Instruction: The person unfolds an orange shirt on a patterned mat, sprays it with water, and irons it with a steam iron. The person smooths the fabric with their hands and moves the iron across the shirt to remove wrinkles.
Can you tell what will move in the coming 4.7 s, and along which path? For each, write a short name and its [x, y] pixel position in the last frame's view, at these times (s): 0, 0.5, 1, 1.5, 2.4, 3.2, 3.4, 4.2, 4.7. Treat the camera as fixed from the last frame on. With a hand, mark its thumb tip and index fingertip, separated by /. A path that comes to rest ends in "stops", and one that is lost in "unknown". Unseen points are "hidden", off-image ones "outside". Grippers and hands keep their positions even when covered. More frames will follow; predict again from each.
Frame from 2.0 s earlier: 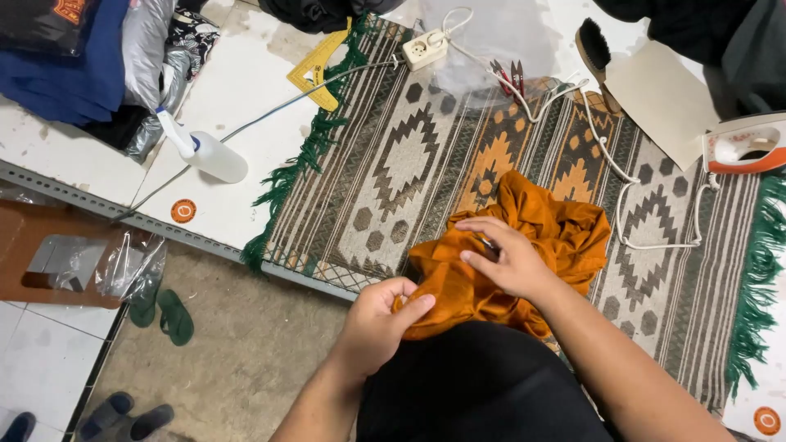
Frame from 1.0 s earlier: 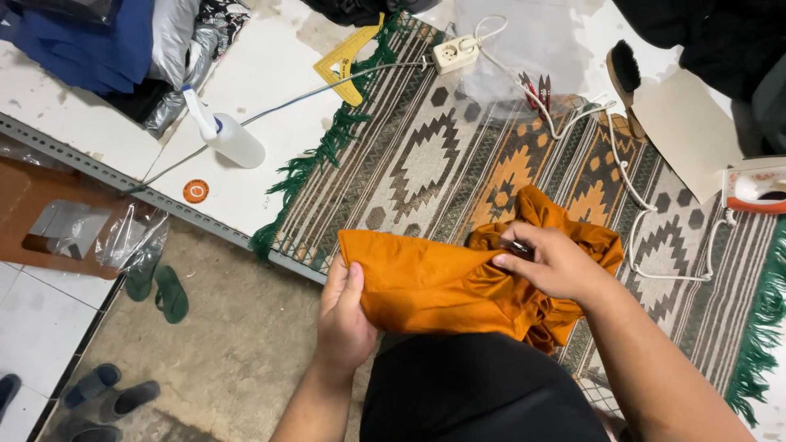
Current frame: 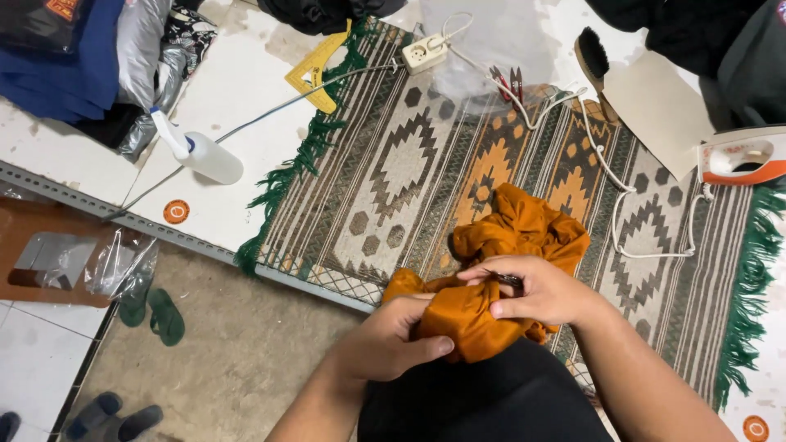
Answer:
orange shirt: [491, 276] [488, 277] [495, 266] [503, 282] [514, 275] [493, 299] [496, 302] [526, 300] [563, 297]
black thread snips: [507, 282] [535, 294] [542, 313] [517, 255] [563, 267] [545, 274] [550, 264] [682, 278] [656, 296]
left hand: [453, 341]/[458, 342] [450, 304]/[458, 334] [426, 274]/[404, 311] [475, 330]/[490, 295] [520, 321]/[502, 298] [447, 349]/[456, 345] [449, 332]/[486, 284] [465, 325]/[467, 329] [564, 354]/[579, 319]
right hand: [490, 310]/[461, 276] [503, 309]/[482, 284] [517, 313]/[509, 306] [493, 263]/[476, 236] [543, 274]/[528, 259] [529, 299]/[539, 304] [528, 283]/[533, 288] [642, 271]/[634, 290] [621, 299]/[605, 305]

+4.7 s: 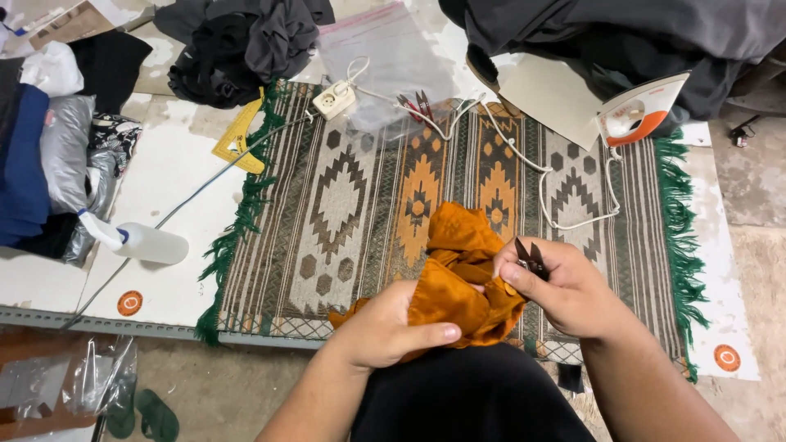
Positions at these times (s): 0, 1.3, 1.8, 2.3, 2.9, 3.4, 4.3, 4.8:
orange shirt: [457, 282] [468, 268] [466, 271] [468, 269] [470, 269] [468, 282] [457, 277] [439, 275]
black thread snips: [532, 260] [527, 328] [512, 320] [513, 321] [505, 320] [535, 298] [546, 282] [517, 276]
left hand: [458, 332]/[477, 298] [484, 314]/[486, 312] [487, 322]/[490, 312] [489, 322]/[495, 314] [489, 324]/[493, 318] [461, 297]/[467, 287] [415, 266]/[432, 232] [385, 245]/[408, 209]
right hand: [504, 271]/[499, 280] [508, 335]/[524, 308] [503, 329]/[518, 311] [505, 330]/[518, 313] [505, 329]/[516, 318] [504, 300]/[499, 278] [517, 285]/[509, 290] [488, 284]/[479, 248]

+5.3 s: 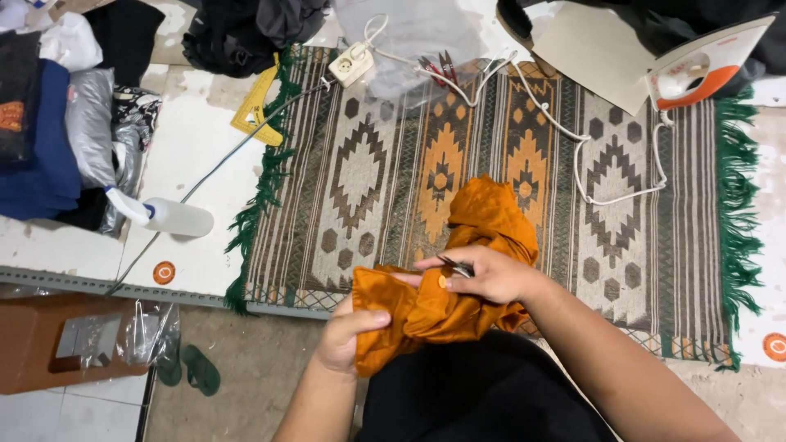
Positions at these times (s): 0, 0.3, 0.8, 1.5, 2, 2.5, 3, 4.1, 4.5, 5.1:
orange shirt: [448, 289] [435, 290] [443, 283] [435, 268] [438, 259] [432, 251] [458, 250] [451, 260] [443, 264] [438, 249]
black thread snips: [457, 266] [468, 267] [510, 285] [629, 297] [653, 300] [580, 290] [586, 284] [598, 292] stops
left hand: [390, 317]/[420, 281] [391, 312]/[391, 301] [383, 283]/[387, 285] [290, 214]/[292, 211] [281, 221]/[279, 219] [482, 254]/[488, 225] [479, 256]/[478, 266] [353, 243]/[356, 257] [333, 258]/[337, 267] [507, 280]/[517, 279]
right hand: [441, 286]/[416, 266] [452, 280]/[452, 288] [488, 308]/[503, 307] [584, 335]/[626, 324] [627, 315]/[627, 327] [545, 297]/[548, 306] [563, 282]/[566, 310] [572, 286]/[558, 306] [569, 296]/[543, 299] [538, 313]/[588, 297]

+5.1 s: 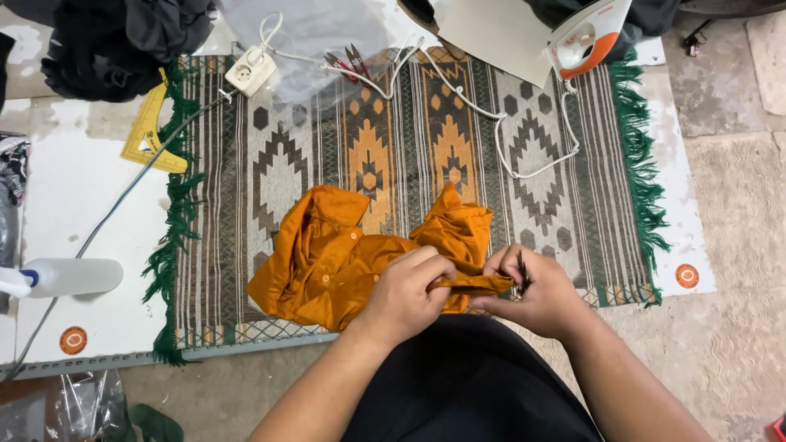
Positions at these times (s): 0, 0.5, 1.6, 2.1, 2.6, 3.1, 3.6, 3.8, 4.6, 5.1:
orange shirt: [368, 262] [371, 263] [396, 266] [387, 270] [399, 276] [379, 285] [373, 286] [366, 287] stops
black thread snips: [522, 273] hidden [614, 273] [416, 260] [385, 266] [357, 271] [364, 257] [374, 232] [366, 236] [281, 240]
left hand: [440, 281]/[449, 278] [397, 293]/[407, 240] [309, 281]/[279, 269] [358, 307]/[333, 287] [335, 261]/[336, 259] [288, 282]/[318, 266] [239, 331]/[275, 302] [223, 339]/[254, 305] [236, 324]/[283, 298] [279, 335]/[311, 313]
right hand: [477, 304]/[518, 281] [508, 302]/[494, 307] [607, 279]/[603, 281] [437, 285]/[423, 262] [461, 323]/[476, 320] [399, 274]/[397, 266] [417, 260]/[422, 259] [433, 230]/[436, 236] [427, 241]/[429, 226] [386, 240]/[390, 232]

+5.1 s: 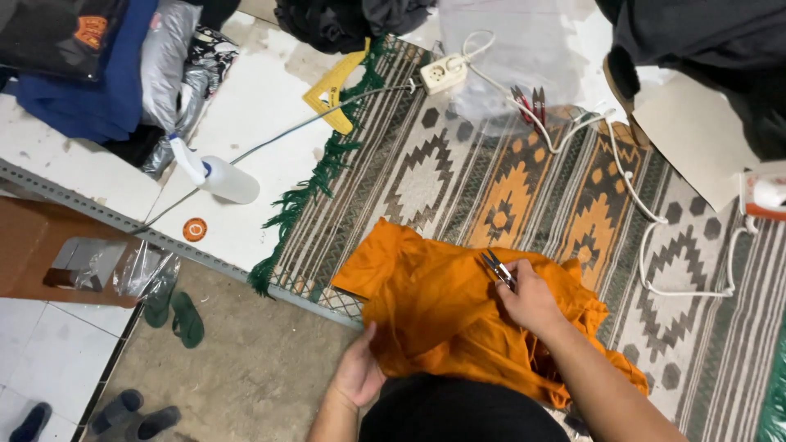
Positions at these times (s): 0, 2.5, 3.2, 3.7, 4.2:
black thread snips: [500, 270] [491, 40] stops
stack of clear plastic bags: [506, 64] [515, 37] [510, 25] outside [529, 11]
white power strip: [443, 72] [443, 72] [443, 72] [435, 46] [437, 48]
right hand: [500, 283]/[505, 276] [484, 119]/[498, 100] [484, 92]/[495, 75] [487, 125]/[496, 104] [513, 243]/[521, 233]

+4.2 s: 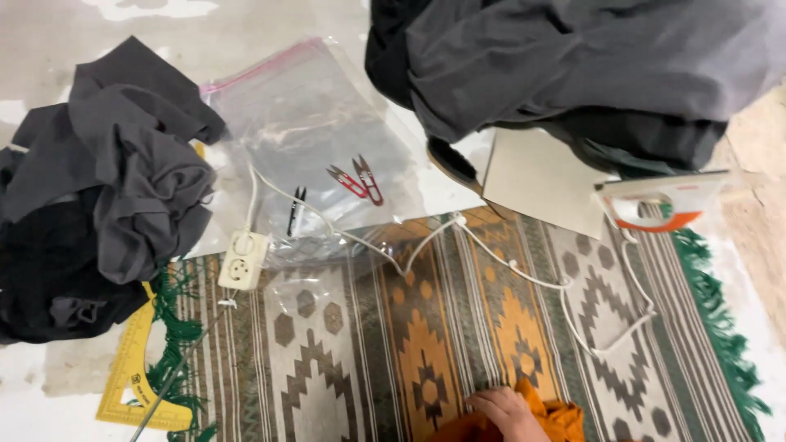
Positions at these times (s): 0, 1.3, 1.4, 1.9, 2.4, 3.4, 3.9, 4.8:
left hand: [377, 424]/[358, 408] outside outside outside outside outside [428, 429]/[394, 400] [336, 435]/outside
right hand: [463, 433]/[462, 396] outside outside outside outside outside/[547, 404] [505, 424]/[494, 384] [540, 334]/[538, 331]

